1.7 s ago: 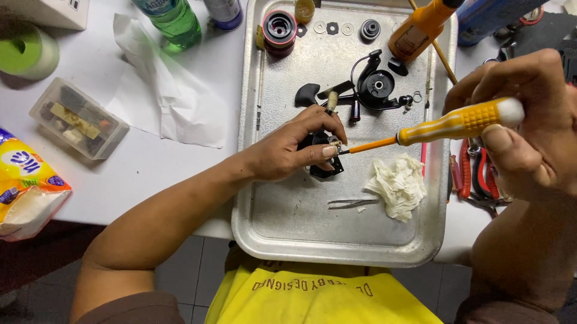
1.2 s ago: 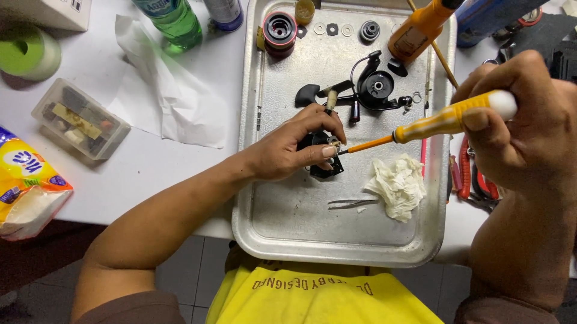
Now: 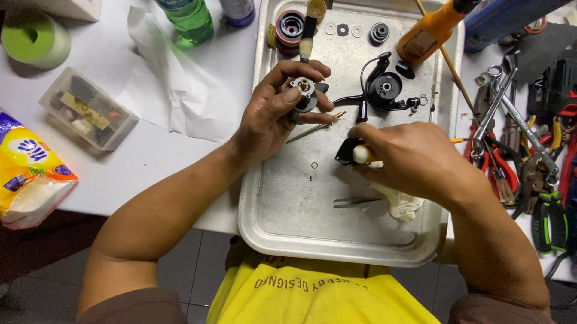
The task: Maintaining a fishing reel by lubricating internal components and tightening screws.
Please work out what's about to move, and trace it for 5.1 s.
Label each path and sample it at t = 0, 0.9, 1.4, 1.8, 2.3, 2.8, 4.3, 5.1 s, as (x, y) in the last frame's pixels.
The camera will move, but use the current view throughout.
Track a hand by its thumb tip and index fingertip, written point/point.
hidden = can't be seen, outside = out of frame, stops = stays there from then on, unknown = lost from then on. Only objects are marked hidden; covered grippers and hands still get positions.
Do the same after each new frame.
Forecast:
yellow and white screwdriver: (383, 151) (377, 157) (381, 155) (401, 158) (381, 161) (379, 148) (378, 146) (483, 121)
black fishing reel body: (303, 88) (306, 97) (319, 119) (333, 145) (331, 151) (330, 151) (329, 152) (330, 145)
left hand: (299, 94)/(317, 79) (305, 109)/(322, 91) (321, 144)/(339, 120) (341, 174)/(356, 154) (341, 184)/(358, 162) (345, 180)/(347, 167) (343, 181)/(346, 168) (336, 172)/(352, 159)
right hand: (367, 176)/(362, 144) (361, 167)/(361, 168) (364, 175)/(357, 166) (360, 170)/(362, 160) (345, 177)/(344, 173) (342, 164)/(342, 160) (345, 160)/(343, 154) (472, 129)/(447, 118)

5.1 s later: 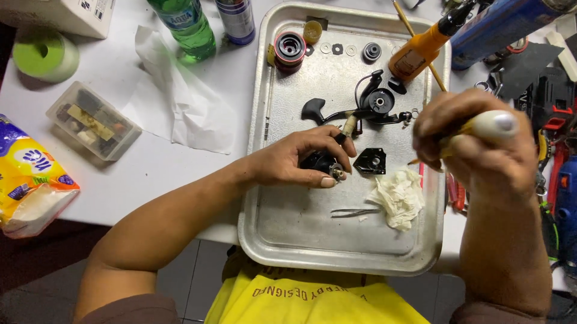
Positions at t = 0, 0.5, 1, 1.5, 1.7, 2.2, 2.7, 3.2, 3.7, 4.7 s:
yellow and white screwdriver: (464, 137) (447, 129) (427, 131) (426, 131) (424, 130) (420, 123) (422, 127) stops
black fishing reel body: (325, 157) (320, 137) (316, 133) stops
left hand: (331, 183)/(347, 171) (336, 162)/(344, 140) (332, 155)/(339, 133) (331, 154)/(339, 133) (333, 155)/(339, 134) (331, 150)/(336, 129) stops
right hand: (455, 143)/(432, 133) (469, 121)/(484, 105) (447, 127)/(458, 110) (445, 127)/(456, 110) (448, 127)/(454, 109) (467, 120)/(471, 88) (472, 123)/(472, 105) (466, 120)/(490, 143) (469, 136)/(456, 91) (463, 128)/(460, 140)

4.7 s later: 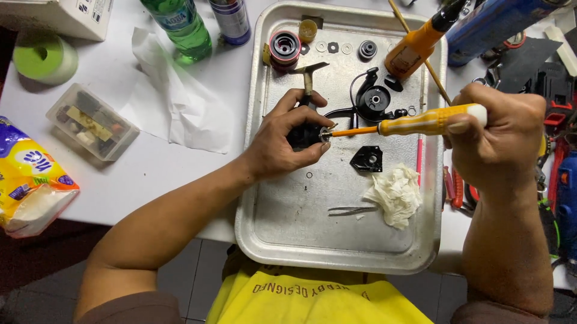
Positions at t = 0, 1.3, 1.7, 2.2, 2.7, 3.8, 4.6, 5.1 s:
yellow and white screwdriver: (411, 125) (355, 185) (367, 178) (362, 182) (363, 179) (363, 190) (374, 162) (371, 165)
black fishing reel body: (307, 130) (305, 130) (305, 130) (308, 137) (306, 137) (307, 140) (314, 149) (313, 151)
tiny dark screw: (307, 188) hidden hidden hidden hidden hidden (335, 159) (330, 160)
left hand: (326, 147)/(330, 127) (311, 152)/(323, 127) (311, 153)/(322, 120) (311, 159)/(328, 132) (311, 163)/(328, 137) (312, 163)/(326, 138) (318, 178)/(331, 152) (319, 181)/(334, 154)
right hand: (455, 123)/(454, 136) (320, 195)/(306, 189) (323, 185)/(317, 174) (317, 188)/(308, 186) (346, 188)/(343, 181) (319, 205)/(314, 202) (342, 167)/(339, 161) (338, 157)/(332, 158)

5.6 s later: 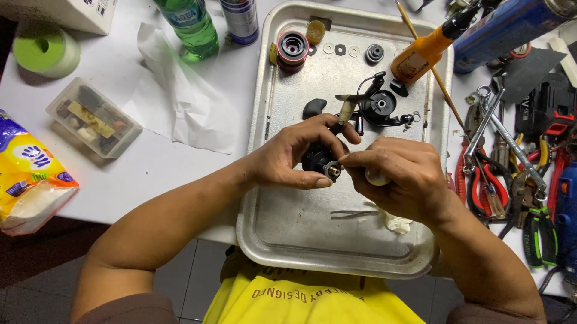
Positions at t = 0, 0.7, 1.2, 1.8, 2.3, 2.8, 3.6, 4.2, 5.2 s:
black fishing reel body: (325, 155) (324, 153) (324, 148) (322, 138) (322, 138) (321, 137) (325, 145) (331, 153) (326, 143)
tiny dark screw: (338, 163) (335, 159) (331, 151) (331, 140) (341, 134) (346, 155) (340, 158) (344, 161) (335, 142)
left hand: (331, 182)/(347, 156) (325, 179)/(342, 154) (321, 171)/(339, 147) (321, 156)/(338, 138) (320, 156)/(339, 138) (319, 152)/(337, 136) (324, 163)/(342, 144) (327, 179)/(347, 159) (325, 160)/(343, 144)
right hand: (352, 155)/(338, 164) (340, 162)/(335, 161) (343, 158)/(332, 152) (350, 153)/(331, 140) (358, 151)/(342, 136) (352, 156)/(346, 155) (354, 156)/(345, 160) (355, 158)/(344, 164) (353, 153)/(338, 147)

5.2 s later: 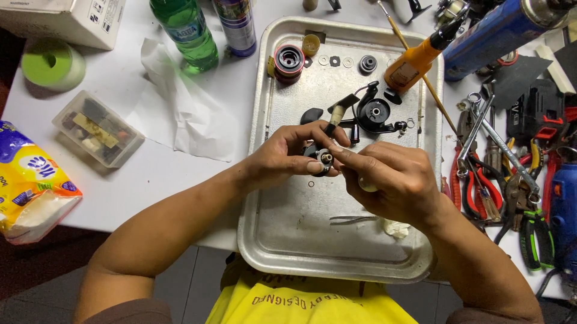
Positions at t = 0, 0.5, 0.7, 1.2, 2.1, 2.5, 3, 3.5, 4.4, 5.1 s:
yellow and white screwdriver: (369, 182) (377, 173) (381, 172) (475, 141) (444, 138) (437, 140) (436, 140) (432, 154) (430, 149) (426, 141)
left hand: (320, 166)/(338, 150) (315, 160)/(336, 145) (315, 161)/(333, 145) (324, 169)/(340, 159) (324, 169)/(338, 158) (324, 171)/(339, 159) (325, 172)/(339, 160) (330, 178)/(341, 164) (331, 176)/(340, 163) (328, 172)/(338, 157)
right hand: (347, 160)/(332, 153) (346, 167)/(331, 144) (351, 167)/(338, 138) (508, 97)/(476, 119) (506, 123)/(507, 109) (491, 126)/(492, 112) (486, 127)/(489, 110) (455, 159)/(465, 134) (467, 142)/(479, 149) (475, 139)/(469, 107)

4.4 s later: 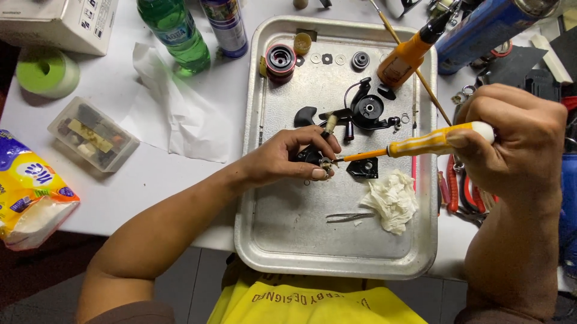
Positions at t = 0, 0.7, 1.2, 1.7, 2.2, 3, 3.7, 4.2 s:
right hand: (455, 137)/(470, 143) (463, 133)/(458, 101) (451, 137)/(480, 145) (466, 138)/(451, 105) (458, 134)/(464, 111) (455, 131)/(460, 144) (452, 135)/(457, 121) (456, 148)/(481, 149)

